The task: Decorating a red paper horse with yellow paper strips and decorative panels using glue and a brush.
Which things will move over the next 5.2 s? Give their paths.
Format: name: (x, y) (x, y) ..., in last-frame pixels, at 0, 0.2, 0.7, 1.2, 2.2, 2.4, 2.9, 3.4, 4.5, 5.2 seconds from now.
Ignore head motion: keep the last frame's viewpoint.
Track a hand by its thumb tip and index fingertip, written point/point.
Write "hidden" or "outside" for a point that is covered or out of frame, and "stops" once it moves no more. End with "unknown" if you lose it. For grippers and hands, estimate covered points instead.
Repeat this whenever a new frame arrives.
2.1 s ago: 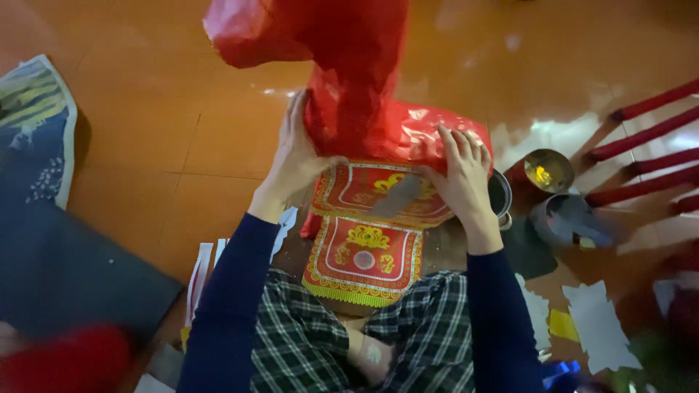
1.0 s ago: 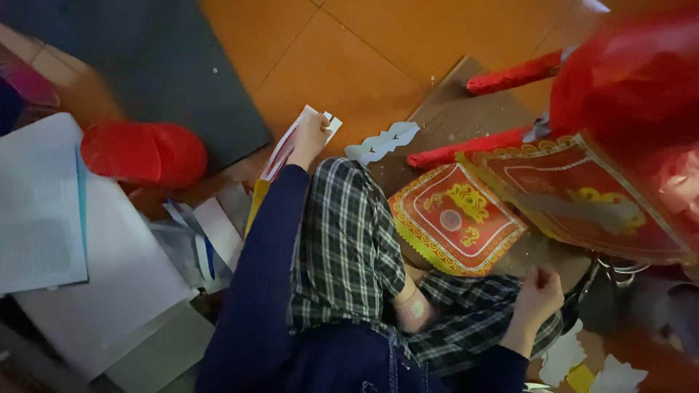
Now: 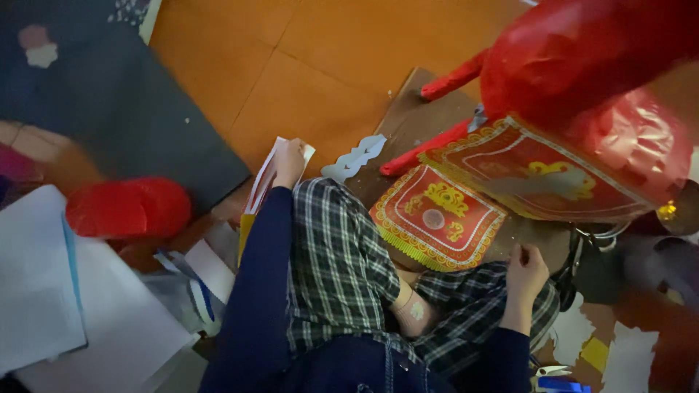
red paper horse: (579, 109) (579, 109) (579, 109) (579, 109) (579, 109) (579, 109) (579, 109) (568, 95) (557, 92) (533, 98)
white paper strip: (304, 154) (304, 157) (307, 159) (304, 160) (476, 335) (484, 291) (512, 221) (674, 140) outside (644, 76)
left hand: (304, 148)/(306, 145) (303, 149)/(303, 144) (314, 152)/(309, 151) (301, 149)/(298, 141) (482, 284)/(532, 217) (500, 265)/(540, 201) (534, 188)/(544, 184) outside unknown
right hand: (517, 248)/(520, 247) (521, 249)/(523, 247) (523, 252)/(523, 249) (519, 250)/(517, 248) (503, 290)/(500, 285) (512, 270)/(517, 265) (549, 191)/(564, 183) outside outside outside

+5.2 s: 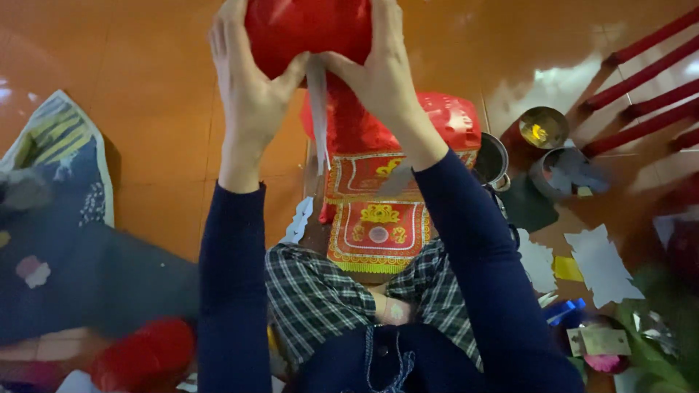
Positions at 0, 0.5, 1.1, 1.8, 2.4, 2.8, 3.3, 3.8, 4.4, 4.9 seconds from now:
red paper horse: (366, 120) (339, 127) stops
beige banknote-like paper: (598, 341) (598, 341) (598, 341) (595, 338) outside outside stops
pink paper flower: (602, 362) (602, 362) (602, 362) (602, 362) (602, 362) (594, 339) (576, 348) (580, 345) (586, 340) (574, 329)
right hand: (317, 53)/outside (403, 156)/(412, 141) (513, 292)/(516, 293) (590, 341)/(615, 355) (597, 383)/(631, 387) (558, 317)/(569, 314) (589, 330)/(594, 325) (578, 327)/(597, 320) (607, 344)/(623, 348) (592, 341)/(609, 340)

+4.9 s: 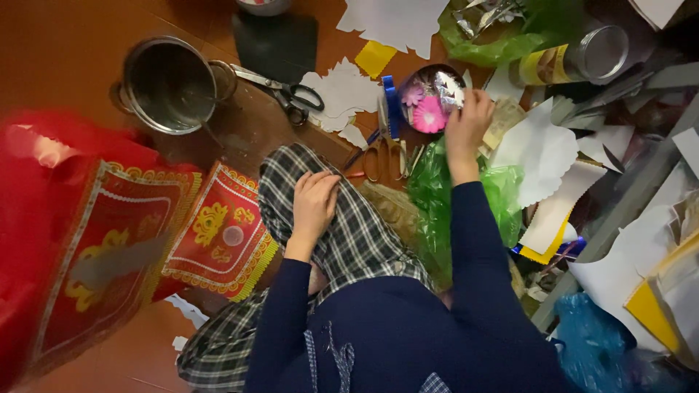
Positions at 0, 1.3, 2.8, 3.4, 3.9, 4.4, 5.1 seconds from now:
silver foil ornament with white back: hidden (450, 84) (279, 116) (205, 115) hidden hidden (147, 365)
left hand: (336, 184)/(339, 177) (338, 187)/(339, 179) (275, 244)/(273, 234) (211, 337)/(220, 306) (212, 322)/(226, 296) (213, 324)/(219, 301) (151, 386)/outside
right hand: (449, 108)/(458, 93) (429, 112)/(448, 108) (282, 108)/(287, 106) (220, 114)/(216, 118) (185, 131)/(194, 130) (199, 148)/(195, 139) (159, 343)/(120, 325)

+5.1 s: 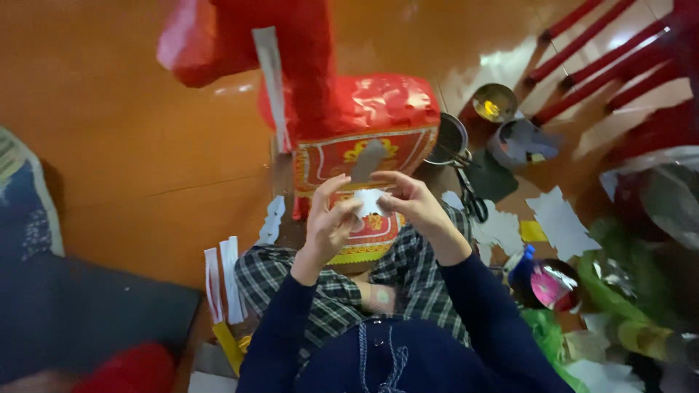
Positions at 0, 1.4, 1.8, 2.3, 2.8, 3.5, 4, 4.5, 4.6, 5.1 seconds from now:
red paper horse: (328, 109) (324, 111) (323, 109) (322, 111) (325, 110) (332, 108) (326, 110) (333, 106) (331, 108) (341, 122)
silver foil ornament with white back: (369, 202) (275, 41) (280, 39) (302, 53) (277, 43) (274, 46) (275, 41) (271, 41) (268, 41) (285, 37)
left hand: (358, 212)/(361, 202) (264, 55)/outside (261, 54)/outside (216, 47)/outside (258, 53)/outside (259, 50)/outside (261, 63)/outside (274, 59)/outside (273, 61)/outside (177, 152)/(113, 127)
right hand: (377, 202)/(372, 175) (268, 36)/(275, 38) (268, 40)/(278, 23) (297, 45)/(301, 45) (270, 34)/(274, 33) (278, 27)/outside (313, 2)/outside (289, 20)/outside (288, 15)/outside (381, 136)/(374, 133)

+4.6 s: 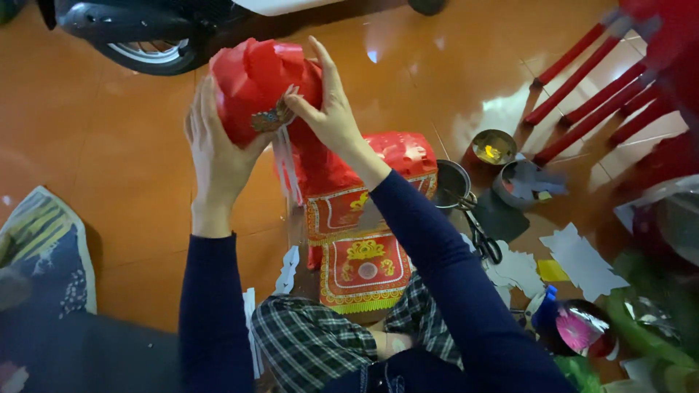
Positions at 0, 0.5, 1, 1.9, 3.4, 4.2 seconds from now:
red paper horse: (333, 160) (350, 171) stops
silver foil ornament with white back: (275, 112) (289, 108) hidden hidden hidden hidden
stack of yellow paper strips: outside outside outside (292, 338) (310, 338) (347, 334)
left hand: (277, 129)/(212, 81) (199, 207)/(148, 189) outside (267, 371)/(259, 372) (286, 350)/(295, 340) (317, 346)/(301, 331)
right hand: (288, 94)/(313, 40) (376, 183)/(370, 181) (387, 286)/(385, 279) (327, 320)/(320, 308) (323, 338)/(324, 337) (323, 383)/(322, 379)

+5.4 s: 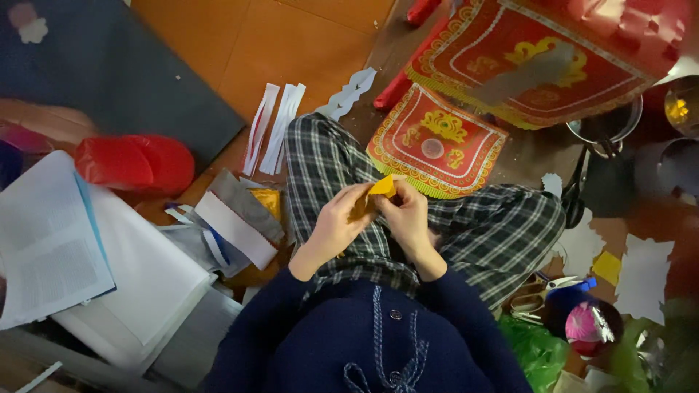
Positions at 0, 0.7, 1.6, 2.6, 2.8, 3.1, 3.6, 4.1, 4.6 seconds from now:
stack of yellow paper strips: (381, 189) (345, 182) (358, 199) (353, 171) (329, 168) (294, 165) (195, 148) (208, 153) (208, 153)
single yellow paper strip: hidden hidden hidden hidden (357, 185) (372, 196) (434, 191) (442, 172) (438, 212)
left hand: (374, 211)/(372, 184) (343, 178)/(342, 159) (361, 191)/(359, 165) (334, 183)/(346, 166) (324, 173)/(333, 163) (280, 154)/(287, 145) (172, 132)/(171, 125) (426, 193)/(437, 149) (445, 183)/(454, 187)
right hand: (374, 196)/(381, 193) (446, 391)/(395, 365) (366, 184)/(369, 183) (362, 184)/(367, 177) (355, 198)/(362, 184) (371, 207)/(380, 195) (472, 191)/(480, 178) (443, 180)/(448, 169) (458, 170)/(471, 157)

